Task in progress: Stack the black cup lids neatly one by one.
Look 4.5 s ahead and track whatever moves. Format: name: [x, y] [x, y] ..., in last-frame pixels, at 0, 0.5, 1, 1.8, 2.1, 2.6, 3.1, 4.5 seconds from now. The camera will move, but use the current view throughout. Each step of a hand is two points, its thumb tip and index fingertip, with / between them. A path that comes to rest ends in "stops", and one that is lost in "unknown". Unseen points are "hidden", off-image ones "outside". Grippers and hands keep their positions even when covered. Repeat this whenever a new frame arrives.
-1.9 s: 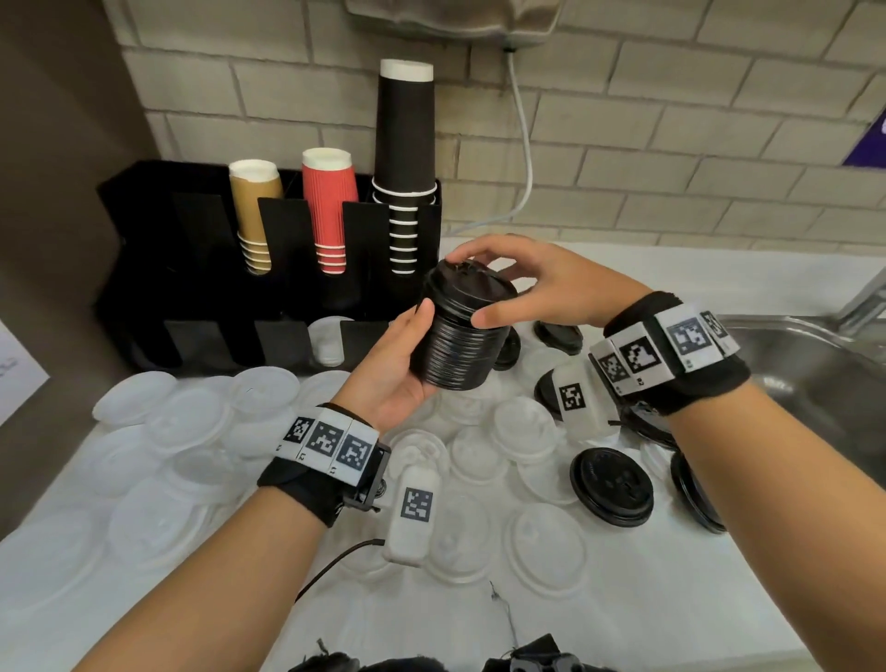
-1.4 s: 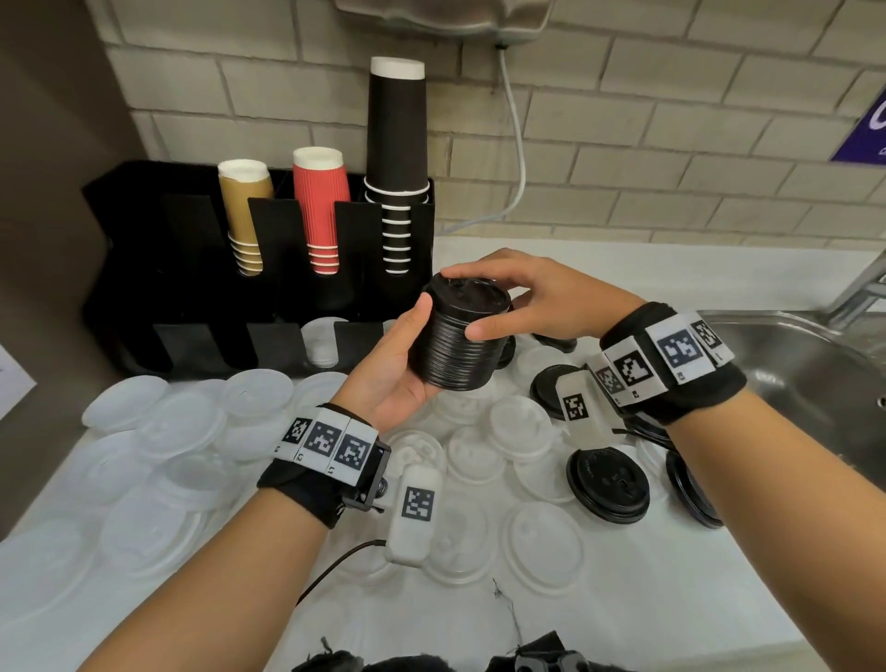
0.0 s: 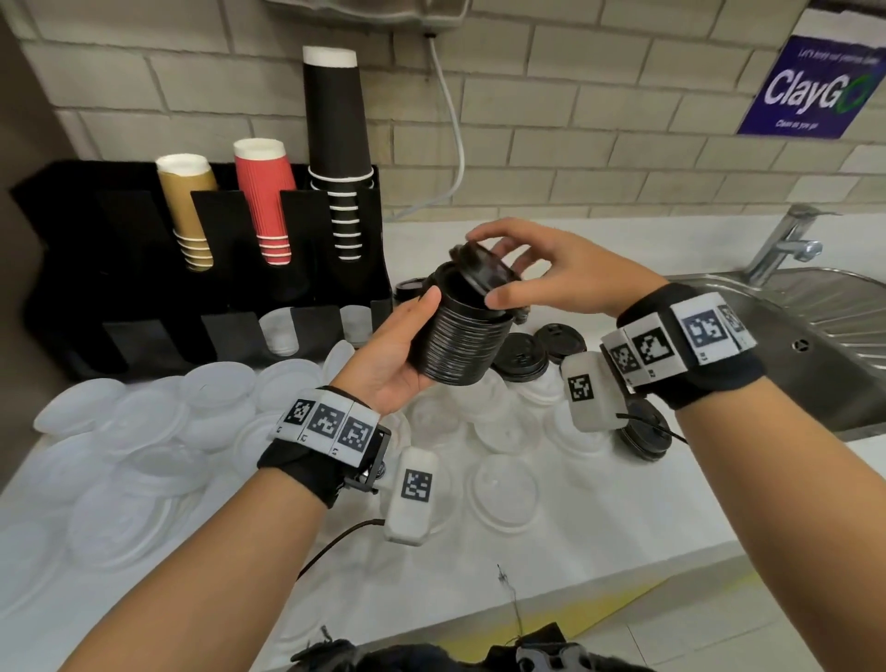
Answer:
stack of black cup lids: [461, 330] [463, 332] [467, 328] [444, 305] [449, 305] [456, 315] [459, 319] [500, 330]
black cup lid: [519, 358] [519, 358] [519, 358] [517, 342] [499, 244] [465, 265] [467, 272] hidden
black cup lid: [644, 428] [644, 428] [644, 428] [644, 428] [644, 428] [644, 428] [644, 428] [555, 268]
left hand: [439, 292]/[470, 299] [434, 293]/[456, 302] [437, 287]/[470, 293] [413, 274]/[445, 281] [419, 272]/[449, 281] [425, 271]/[461, 279] [440, 276]/[464, 284] [482, 298]/[498, 308]
right hand: [485, 295]/[469, 239] [467, 319]/[443, 254] [484, 297]/[461, 238] [499, 351]/[496, 320] [494, 220]/[480, 213] [452, 274]/[437, 237] [451, 292]/[436, 250] [558, 263]/[529, 229]

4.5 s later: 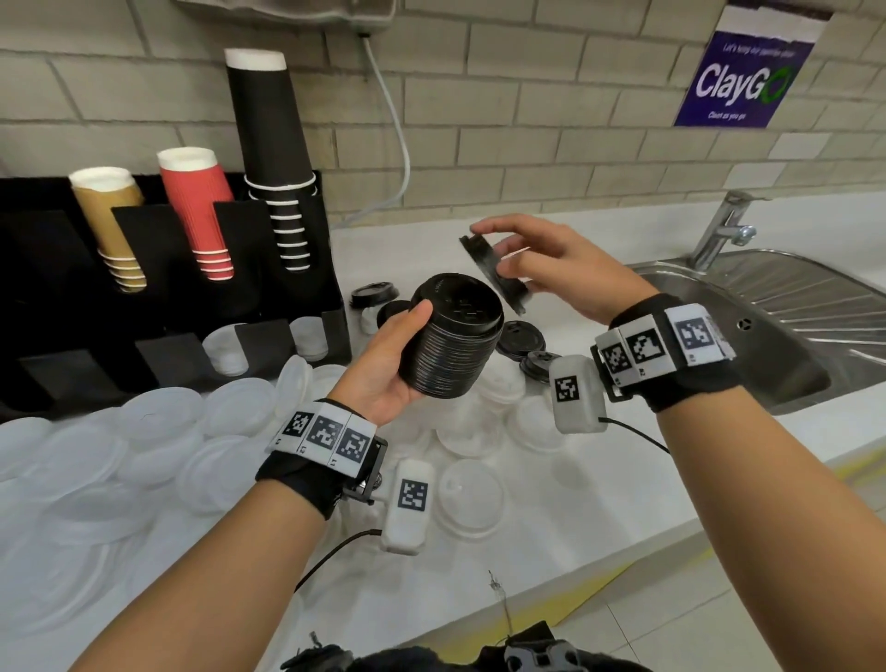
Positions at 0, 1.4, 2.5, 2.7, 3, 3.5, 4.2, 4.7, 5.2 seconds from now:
stack of black cup lids: [451, 335] [413, 314] [425, 343] [424, 344] [412, 332] [389, 297] [386, 306] [396, 323] [393, 329]
black cup lid: [540, 366] [551, 372] [438, 296] [437, 296] [422, 285] hidden hidden hidden hidden
black cup lid: [519, 338] [519, 338] [519, 338] [519, 338] [519, 338] [519, 345] [492, 274] [409, 274] [401, 280]
left hand: [429, 305]/[449, 313] [381, 286]/[413, 290] [403, 309]/[406, 315] [399, 309]/[405, 315] [390, 295]/[411, 297] [355, 273]/[385, 277] [360, 283]/[390, 287] [372, 291]/[387, 300] [366, 297]/[378, 305]
right hand: [500, 266]/[470, 233] [522, 361]/[540, 340] [429, 304]/[421, 267] [427, 312]/[415, 270] [409, 304]/[399, 262] [494, 339]/[503, 309] [479, 252]/[485, 249] [409, 288]/[388, 247] [401, 296]/[375, 254]

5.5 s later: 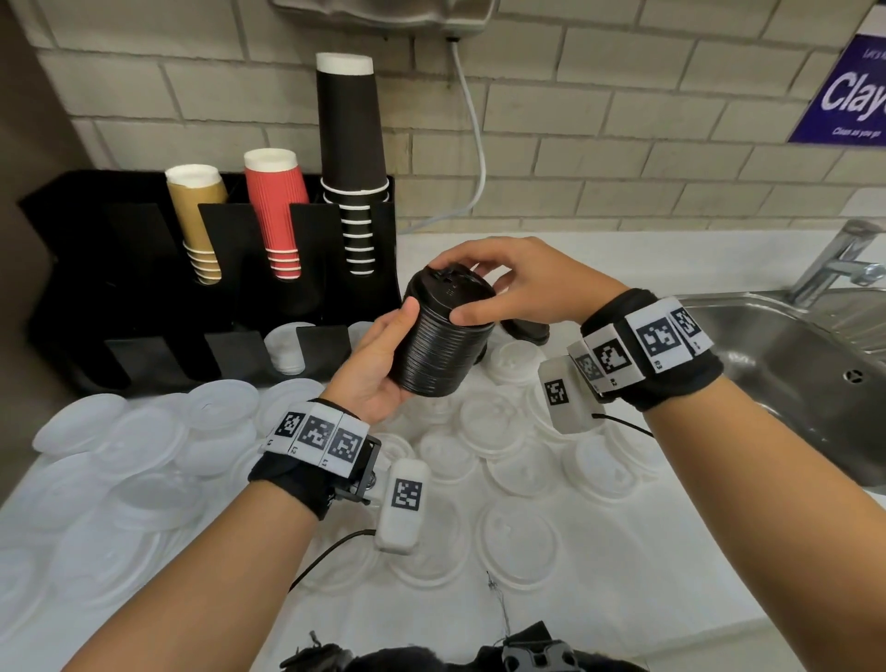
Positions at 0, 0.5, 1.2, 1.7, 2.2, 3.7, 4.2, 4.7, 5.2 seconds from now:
stack of black cup lids: [440, 338] [379, 285] [378, 304] [406, 332] [410, 333] [409, 273] [415, 327] [419, 327] [399, 299]
black cup lid: [526, 330] [458, 337] [431, 240] [412, 281] [414, 282] hidden hidden hidden hidden
black cup lid: hidden hidden hidden [511, 318] [511, 318] [513, 262] [429, 264] [429, 273] [399, 251]
left hand: [413, 300]/[433, 307] [343, 258]/[384, 264] [340, 283]/[372, 283] [381, 304]/[386, 306] [380, 303]/[390, 306] [367, 251]/[420, 255] [382, 296]/[410, 304] [391, 298]/[401, 303] [358, 279]/[387, 283]
right hand: [452, 311]/[432, 263] [444, 331]/[446, 307] [432, 222]/[423, 225] [412, 288]/[382, 243] [415, 298]/[381, 249] [507, 232]/[506, 247] [420, 258]/[399, 229] [415, 282]/[392, 245] [398, 222]/[381, 196]

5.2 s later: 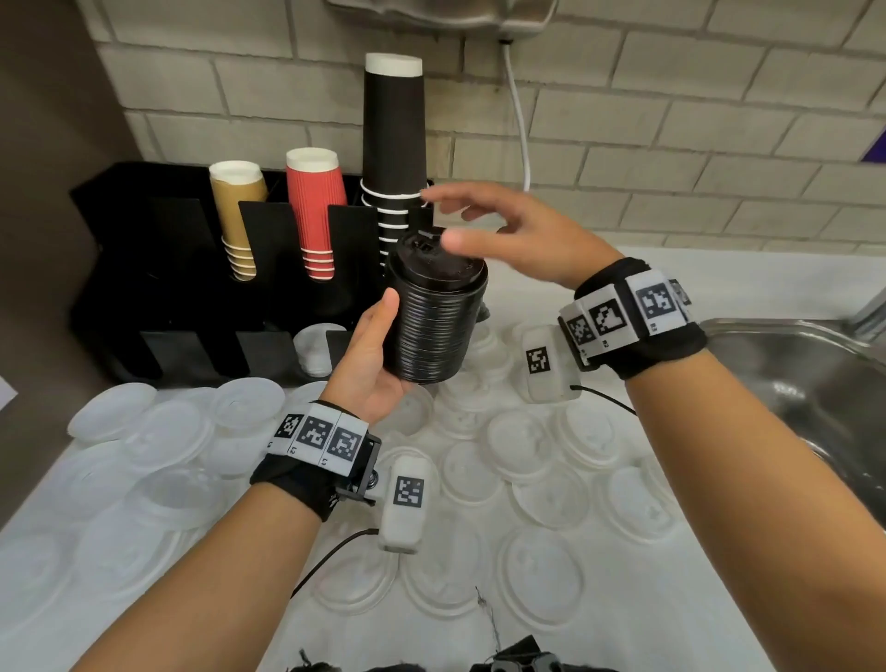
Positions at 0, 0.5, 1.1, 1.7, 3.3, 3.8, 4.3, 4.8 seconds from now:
stack of black cup lids: [433, 310] [397, 280] [395, 282] [413, 335] [330, 340] [77, 321] outside outside
black cup lid: hidden [461, 314] [459, 319] [464, 271] [323, 269] hidden hidden hidden
left hand: [394, 288]/[422, 292] [356, 265]/[398, 268] [350, 268]/[392, 270] [373, 314]/[403, 316] [269, 351]/[314, 333] outside/[106, 306] outside outside
right hand: [442, 233]/[425, 205] [453, 313]/[460, 299] [444, 314]/[465, 299] [475, 273]/[456, 240] [316, 299]/[293, 256] [198, 251]/[187, 259] unknown

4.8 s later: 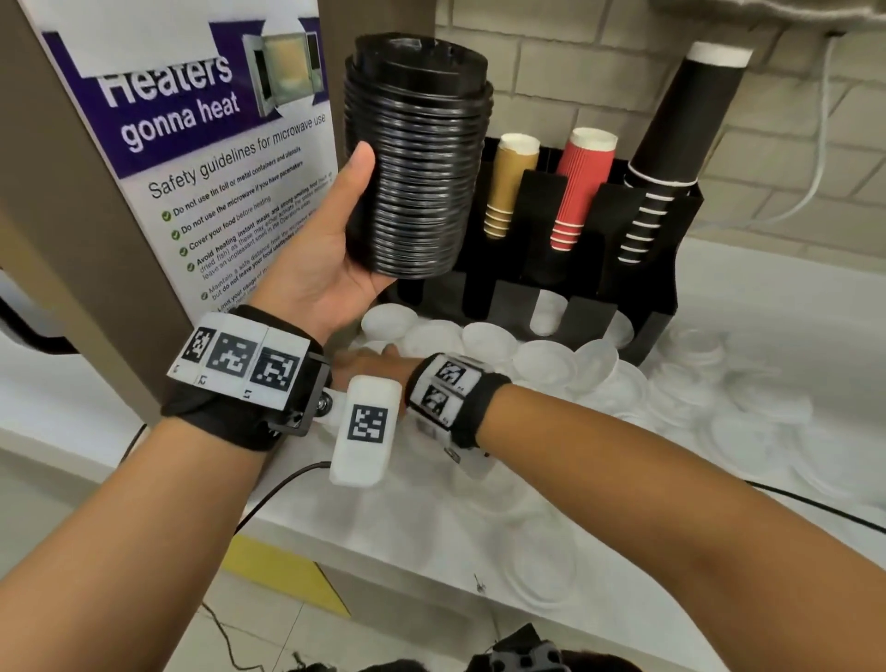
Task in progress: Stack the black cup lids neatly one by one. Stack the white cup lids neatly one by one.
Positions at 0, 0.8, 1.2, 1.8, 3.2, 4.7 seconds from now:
stack of black cup lids: [415, 158] [513, 166] [491, 155] [411, 148] [420, 245] [347, 402]
white cup lid: [540, 557] [549, 581] [541, 497] hidden hidden hidden
left hand: [374, 154]/[419, 161] [479, 157]/[522, 169] [455, 146]/[503, 155] [375, 138]/[421, 142] [427, 273]/[342, 131] [358, 396]/[338, 340]
right hand: [349, 410]/[332, 385] [588, 619]/[496, 568] [555, 550]/[491, 482] [380, 439]/[358, 353] [444, 323]/[423, 250] [367, 439]/[368, 382]

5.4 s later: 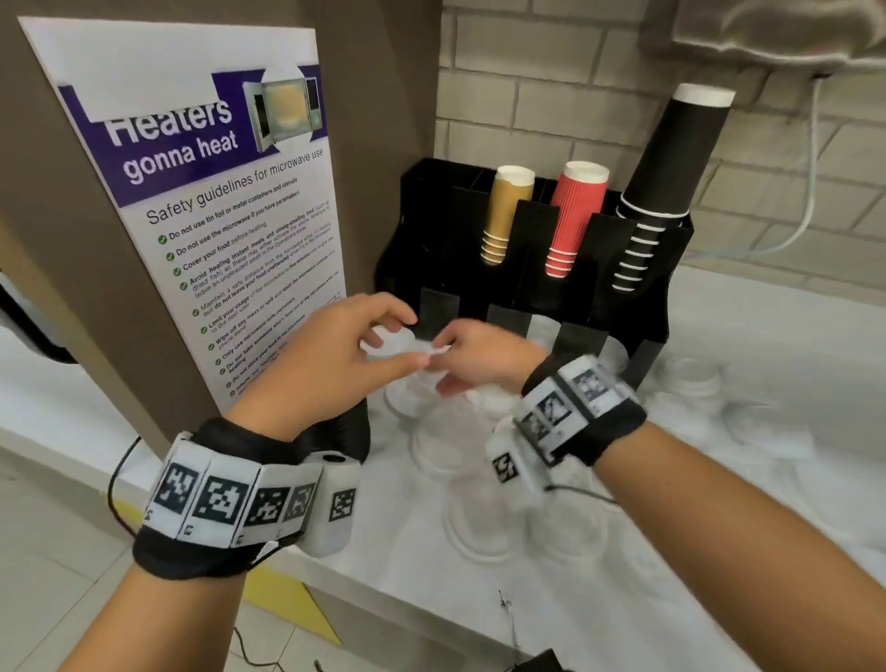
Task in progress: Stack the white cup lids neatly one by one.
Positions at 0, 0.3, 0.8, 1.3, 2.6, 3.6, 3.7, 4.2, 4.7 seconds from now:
stack of white cup lids: [543, 333] [543, 333] [539, 344] [539, 339] [433, 359] [357, 298] [356, 300] [362, 302] [425, 324]
white cup lid: hidden [464, 403] [464, 403] [464, 403] [464, 403] [464, 403] [458, 406] [441, 384] [452, 327]
left hand: [431, 358]/[422, 322] [435, 312]/[451, 315] [429, 305]/[442, 304] [430, 311]/[443, 312] [413, 304]/[464, 307] [356, 264]/[367, 261] [355, 266]/[366, 264] [364, 270]/[359, 241] [425, 276]/[436, 260]
right hand: [421, 364]/[430, 361] [530, 290]/[534, 292] [537, 338]/[536, 322] [530, 337]/[541, 306] [437, 404]/[424, 305] [464, 411]/[462, 380] [451, 431]/[448, 378] [438, 408]/[428, 346] [450, 323]/[443, 271]

